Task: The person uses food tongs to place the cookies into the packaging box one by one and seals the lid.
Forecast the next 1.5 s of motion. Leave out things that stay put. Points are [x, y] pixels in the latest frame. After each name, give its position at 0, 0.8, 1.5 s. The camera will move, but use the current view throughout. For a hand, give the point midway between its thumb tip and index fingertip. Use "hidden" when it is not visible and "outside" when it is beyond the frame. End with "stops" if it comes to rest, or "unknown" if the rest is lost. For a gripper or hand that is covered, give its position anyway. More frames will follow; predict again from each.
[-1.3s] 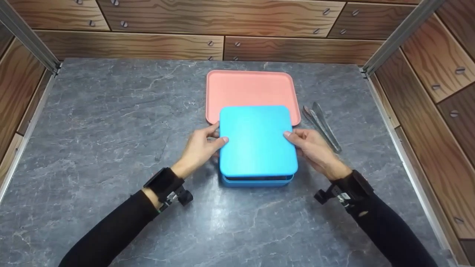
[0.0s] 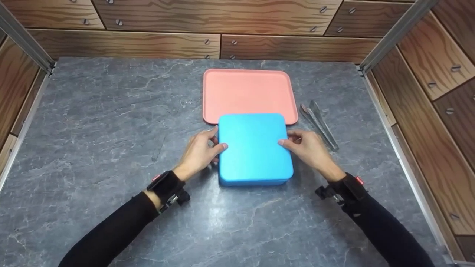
right hand: [288, 141] [287, 138] [287, 150]

